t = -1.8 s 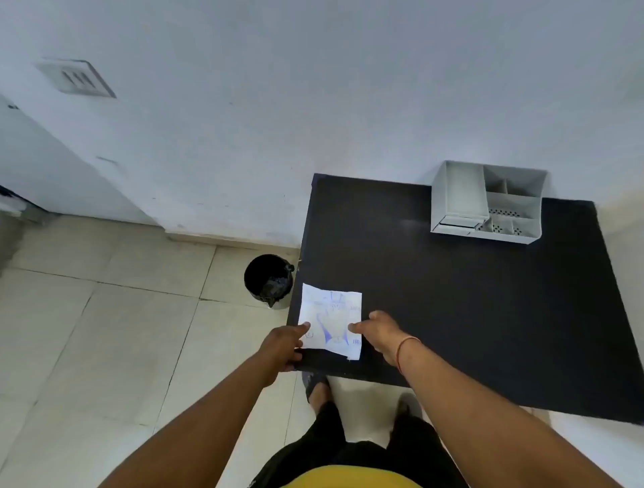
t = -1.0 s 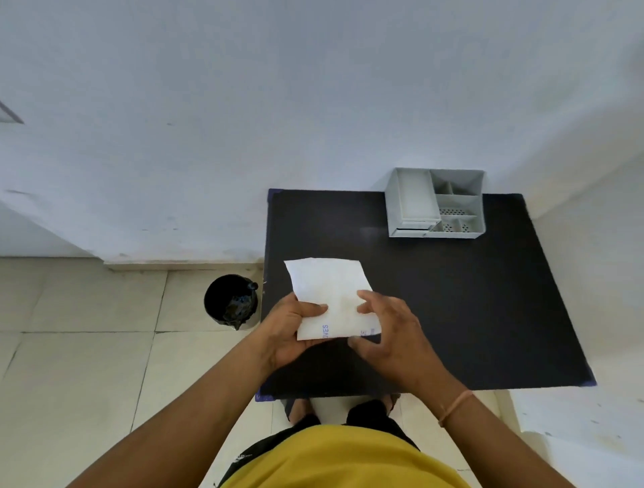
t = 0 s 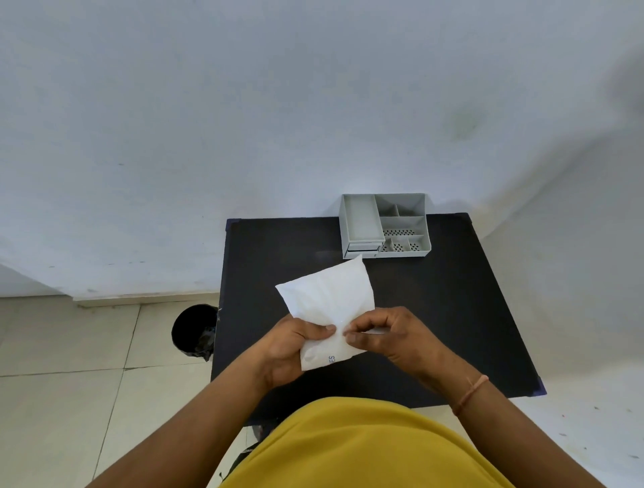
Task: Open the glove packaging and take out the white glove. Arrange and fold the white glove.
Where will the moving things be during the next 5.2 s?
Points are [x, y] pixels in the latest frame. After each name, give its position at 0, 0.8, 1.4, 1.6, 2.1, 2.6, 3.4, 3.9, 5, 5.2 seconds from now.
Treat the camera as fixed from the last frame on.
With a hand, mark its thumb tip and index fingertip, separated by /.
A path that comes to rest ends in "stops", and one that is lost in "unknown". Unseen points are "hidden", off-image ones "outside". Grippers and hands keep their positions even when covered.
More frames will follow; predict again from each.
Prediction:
white paper glove packet with blue print: [329, 310] [337, 313] [360, 312] [351, 319] [340, 343] [323, 313] [319, 345] [284, 358] [251, 355] [251, 355]
white plastic glove: hidden hidden hidden hidden hidden hidden hidden [370, 325] [397, 318] [405, 313]
left hand: [336, 335]/[338, 313] [317, 295]/[336, 312] [366, 322]/[368, 278] [354, 319]/[359, 304] [338, 326]/[343, 322] [285, 278]/[271, 261] [292, 338]/[304, 324] [263, 349]/[254, 345] [354, 295]/[391, 303] [381, 312]/[396, 306]
right hand: [349, 338]/[345, 334] [355, 320]/[354, 315] [362, 305]/[359, 295] [356, 312]/[349, 303] [369, 315]/[348, 322] [347, 337]/[339, 287] [331, 345]/[323, 339] [387, 324]/[398, 306] [430, 326]/[421, 306] [433, 324]/[420, 306]

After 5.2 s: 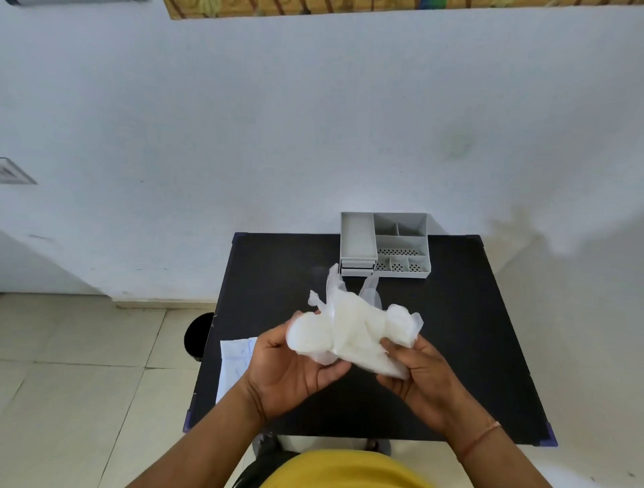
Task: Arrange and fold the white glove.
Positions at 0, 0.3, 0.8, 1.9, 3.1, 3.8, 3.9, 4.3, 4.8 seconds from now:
white plastic glove: [354, 329] [350, 329] [365, 332] [379, 340] [366, 333] [367, 354] [372, 360] [390, 360] [366, 350]
left hand: [318, 324]/[344, 320] [316, 342]/[327, 334] [361, 350]/[349, 326] [350, 308]/[365, 309] [379, 338]/[378, 321] [373, 353]/[387, 337] [372, 356]/[379, 338] [378, 359]/[388, 341] [362, 344]/[354, 319]
right hand: [384, 343]/[381, 325] [380, 344]/[374, 324] [384, 335]/[380, 316] [369, 308]/[363, 295] [384, 351]/[381, 303] [372, 371]/[366, 313] [393, 339]/[385, 293] [409, 329]/[374, 343] [374, 339]/[367, 329]

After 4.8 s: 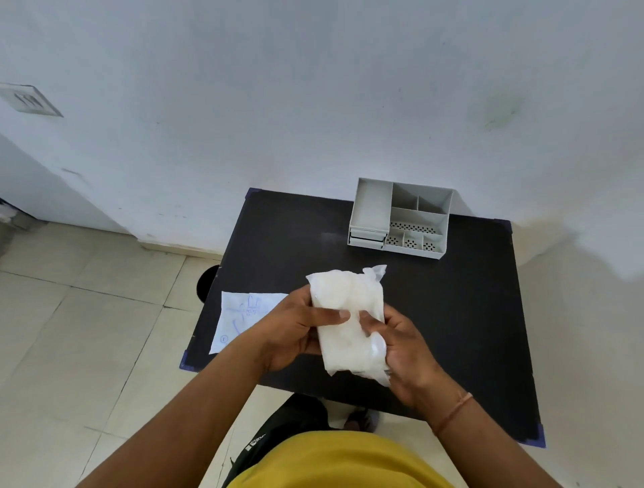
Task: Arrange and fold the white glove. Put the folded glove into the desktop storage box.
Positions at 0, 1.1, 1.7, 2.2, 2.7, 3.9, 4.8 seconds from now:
white plastic glove: [350, 322] [350, 291] [388, 297] [403, 273] [398, 262] [366, 249] [369, 252]
small grey organizer drawer: [367, 236] [367, 236] [369, 235] [366, 243] [363, 251] stops
left hand: [346, 315]/[344, 289] [346, 295]/[351, 267] [356, 231]/[359, 226] [357, 252]/[360, 254] [348, 262]/[350, 268] [347, 250]/[348, 231] [358, 253]/[359, 231]
right hand: [360, 312]/[354, 301] [362, 269]/[359, 270] [406, 282]/[403, 280] [417, 258]/[412, 258] [407, 248]/[402, 249] [379, 242]/[385, 237] [373, 262]/[376, 247]

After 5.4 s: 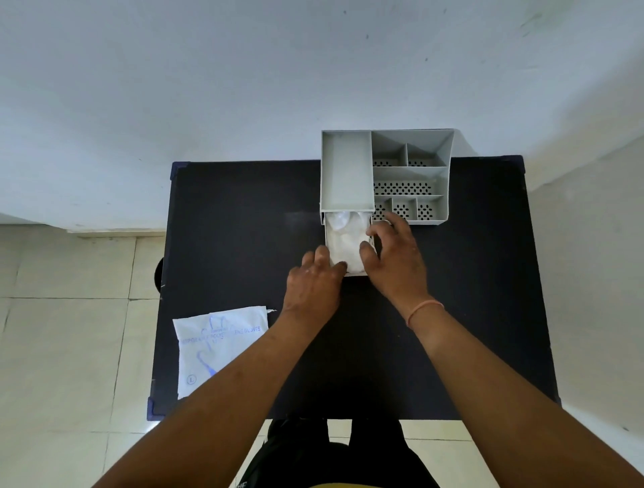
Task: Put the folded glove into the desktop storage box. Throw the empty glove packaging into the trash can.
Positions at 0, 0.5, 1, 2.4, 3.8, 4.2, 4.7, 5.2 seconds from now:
white paper glove packet with blue print: [216, 345] [216, 345] [216, 345] [216, 345] [216, 345] [216, 345] [216, 345] [127, 370]
white plastic glove: [348, 241] [349, 242] [348, 240] [354, 226] [347, 219] hidden hidden hidden
small grey organizer drawer: [348, 246] [348, 246] [348, 246] [352, 231] [348, 222] [348, 216] stops
left hand: [337, 282]/[338, 263] [328, 279]/[332, 255] [340, 281]/[344, 267] [341, 248]/[342, 229] [329, 233]/[328, 233] [323, 219]/[322, 212] [222, 306]/[219, 307] [227, 345]/[208, 325]
right hand: [365, 245]/[370, 238] [363, 279]/[368, 248] [375, 257]/[366, 222] [373, 261]/[365, 232] [369, 241]/[366, 226] [364, 235]/[363, 219] [259, 313]/[264, 290] [223, 324]/[225, 327]

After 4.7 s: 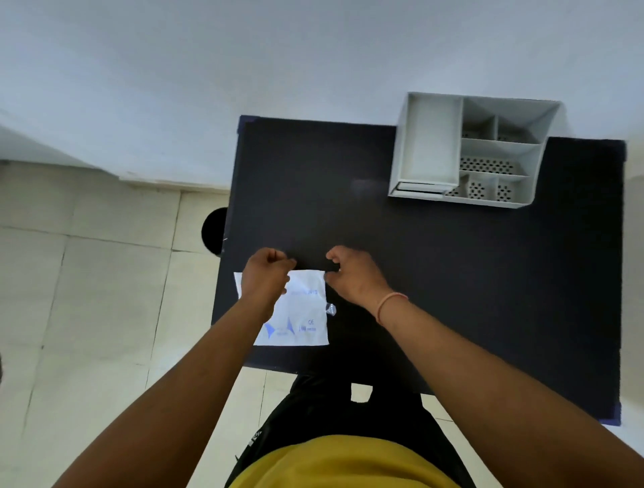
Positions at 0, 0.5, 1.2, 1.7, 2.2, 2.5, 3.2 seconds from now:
white paper glove packet with blue print: [290, 309] [288, 301] [264, 289] [148, 370] outside outside [155, 208]
left hand: [287, 266]/[284, 267] [289, 304]/[268, 283] [241, 304]/[257, 280] [165, 394]/[140, 372] outside outside [120, 207]/[124, 213]
right hand: [323, 278]/[327, 256] [291, 283]/[293, 286] [321, 305]/[309, 276] [158, 383]/[141, 372] outside outside [163, 221]/[149, 211]

